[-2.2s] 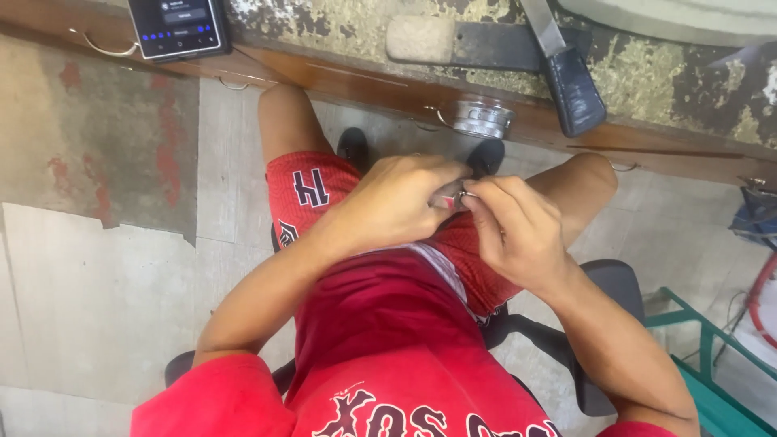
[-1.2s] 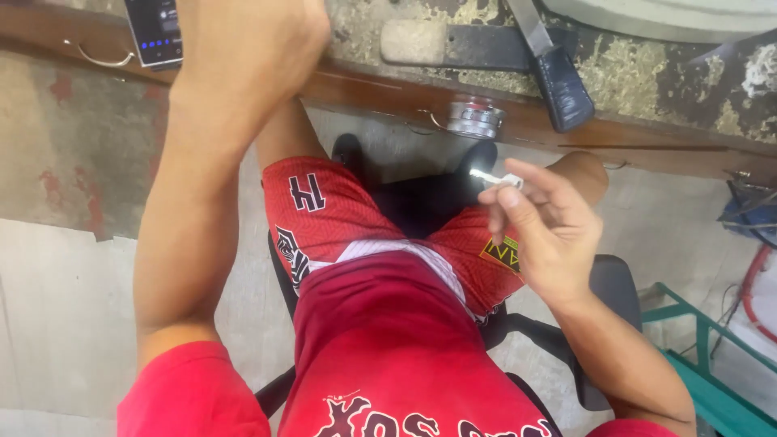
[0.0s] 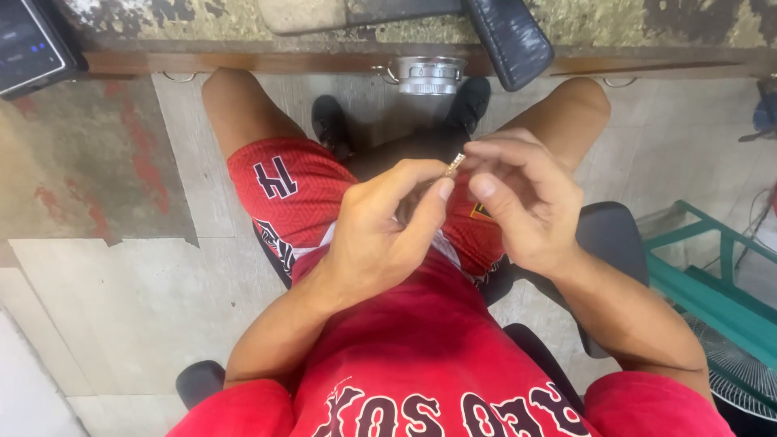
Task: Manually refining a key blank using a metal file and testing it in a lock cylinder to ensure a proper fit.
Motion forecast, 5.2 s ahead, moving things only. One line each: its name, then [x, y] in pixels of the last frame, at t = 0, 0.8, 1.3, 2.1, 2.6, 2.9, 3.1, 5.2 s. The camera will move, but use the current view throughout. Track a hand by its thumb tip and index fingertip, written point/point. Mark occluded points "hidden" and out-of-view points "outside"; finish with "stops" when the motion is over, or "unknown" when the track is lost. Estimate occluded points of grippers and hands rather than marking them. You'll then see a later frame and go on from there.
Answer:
metal key blank: [452, 166] [453, 182] [452, 184] [443, 184] [454, 186] [456, 185] [450, 182] [301, 144]
left hand: [446, 188]/[456, 176] [447, 192]/[449, 178] [440, 189]/[435, 172] [440, 193]/[442, 179] [429, 193]/[443, 193] [433, 192]/[442, 197] [438, 193]/[444, 185] [285, 170]/[296, 145]
right hand: [481, 179]/[474, 149] [474, 190]/[472, 172] stops

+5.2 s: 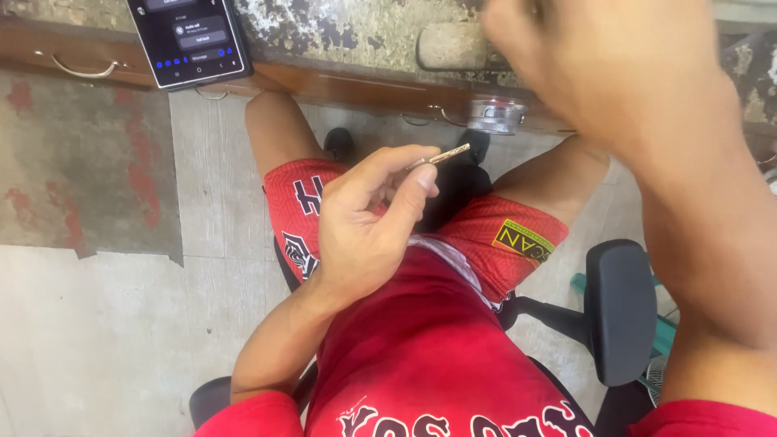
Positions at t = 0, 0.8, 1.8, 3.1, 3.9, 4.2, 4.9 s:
metal key blank: [444, 155] [550, 183] [554, 193] [540, 174] [483, 65] [496, 27] outside
black-headed key: hidden [527, 191] [539, 201] [516, 184] [460, 78] [471, 40] hidden
left hand: [427, 175]/[435, 156] [531, 205]/[538, 178] [512, 207]/[537, 178] [514, 193]/[525, 163] [453, 90]/[469, 61] [464, 51]/[477, 22] outside

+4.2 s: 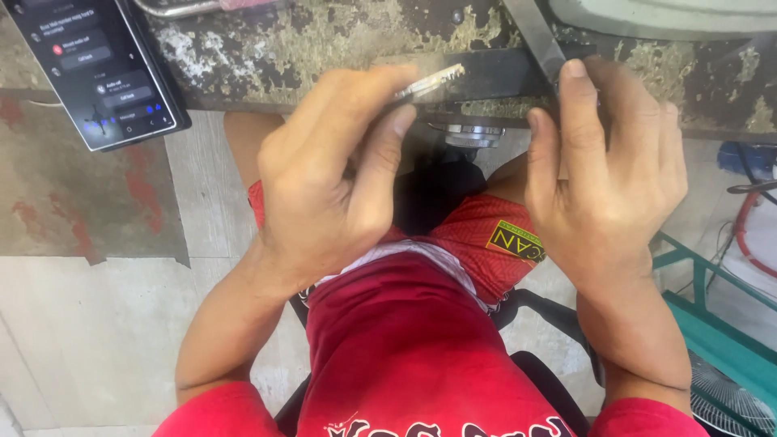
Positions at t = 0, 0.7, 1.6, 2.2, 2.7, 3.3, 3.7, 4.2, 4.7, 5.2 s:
metal key blank: [433, 80] outside hidden hidden [407, 78] [405, 85] [406, 90] [400, 93] [403, 71] [406, 72]
metal file with black handle: [543, 46] [543, 46] [545, 44] [580, 76] [532, 103] [473, 118] [478, 115] [437, 147] [441, 166] [418, 101]
left hand: [401, 107]/[411, 76] outside unknown
right hand: [543, 105]/[572, 70] [548, 106]/[578, 63] [543, 114]/[579, 66] [600, 139]/[630, 96] [537, 183]/[554, 146] [469, 187]/[498, 154] [477, 186]/[501, 149] [454, 223]/[470, 187] [454, 237]/[459, 204] [422, 206]/[441, 164]

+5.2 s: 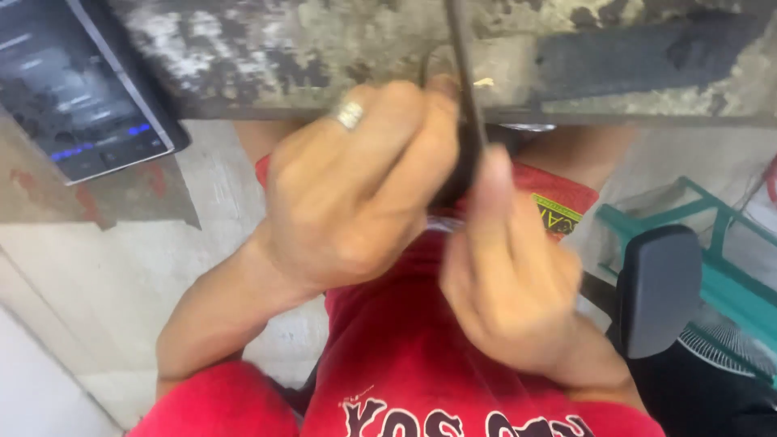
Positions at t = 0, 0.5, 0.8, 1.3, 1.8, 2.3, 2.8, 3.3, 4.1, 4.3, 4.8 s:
metal key blank: [481, 83] [480, 93] [480, 98] [489, 97] hidden hidden hidden [491, 69] [475, 77] [479, 78] [491, 82]
metal file with black handle: [469, 91] [473, 82] [543, 93] [479, 123] [476, 88] [496, 148] [498, 141] [479, 83] [574, 90] [539, 113] [491, 137]
left hand: [448, 108]/[448, 90] [414, 128]/[456, 99] [399, 123]/[454, 95] [445, 120]/[452, 97] [418, 169]/[448, 136] [385, 132]/[457, 107] [409, 115]/[456, 75] [444, 79]/[447, 86] [413, 116]/[449, 101] [396, 122]/[450, 109] [434, 112]/[446, 96]
right hand: [471, 222]/[502, 181] [494, 167]/[525, 124] [516, 186]/[559, 154] [489, 233]/[509, 189] [484, 159]/[506, 112] [512, 244]/[532, 215] [516, 245]/[530, 222] [500, 191]/[512, 145] [550, 151]/[605, 116] [538, 185]/[564, 150] [506, 232]/[523, 202]

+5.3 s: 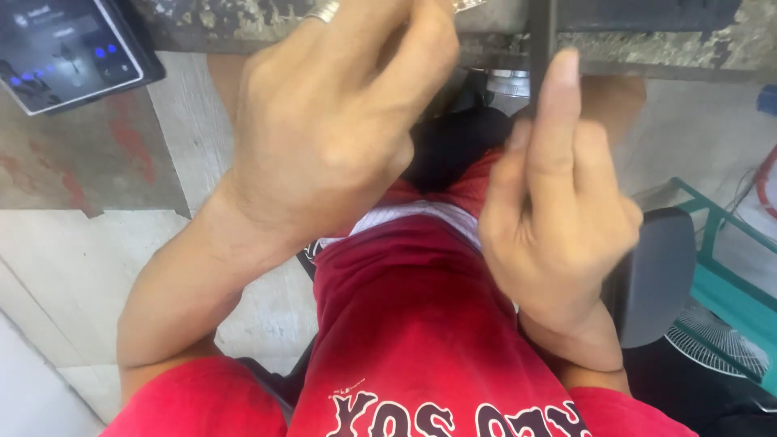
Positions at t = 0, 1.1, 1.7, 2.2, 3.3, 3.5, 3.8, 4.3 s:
metal key blank: [466, 5] hidden hidden hidden [468, 14] [454, 21] stops
metal file with black handle: [541, 49] [539, 48] [493, 77] [569, 73] [511, 112] [503, 112] stops
left hand: [367, 48]/[444, 13] [379, 28]/[427, 43] [344, 58]/[426, 5] unknown
right hand: [532, 120]/[569, 75] [531, 136]/[565, 81] [513, 163]/[538, 123] [582, 159]/[595, 124] [552, 201]/[560, 173] [538, 200]/[546, 172] [538, 201]/[546, 171] [531, 204]/[549, 176]

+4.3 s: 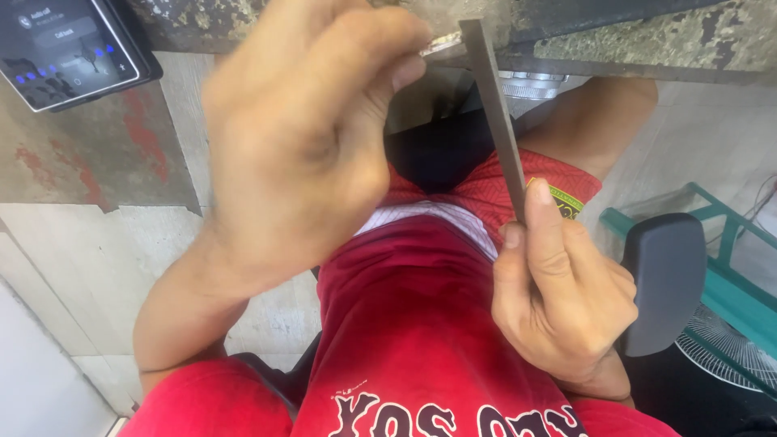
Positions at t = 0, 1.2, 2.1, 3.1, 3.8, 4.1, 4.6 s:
metal key blank: [441, 44] [436, 25] [451, 21] hidden hidden hidden [433, 48]
metal file with black handle: [498, 127] [499, 113] [544, 76] [477, 113] [478, 122] [492, 88] [490, 83]
left hand: [394, 41]/[417, 44] [376, 49]/[411, 50] [367, 80]/[422, 24] [345, 105]/[431, 17] [349, 105]/[423, 42] [368, 96]/[420, 33] [368, 60]/[415, 21]
right hand: [525, 215]/[541, 187] [525, 206]/[537, 176] [550, 166]/[559, 112] [502, 201]/[512, 168] [502, 205]/[511, 175] [515, 165]/[523, 121] [508, 158]/[521, 118]

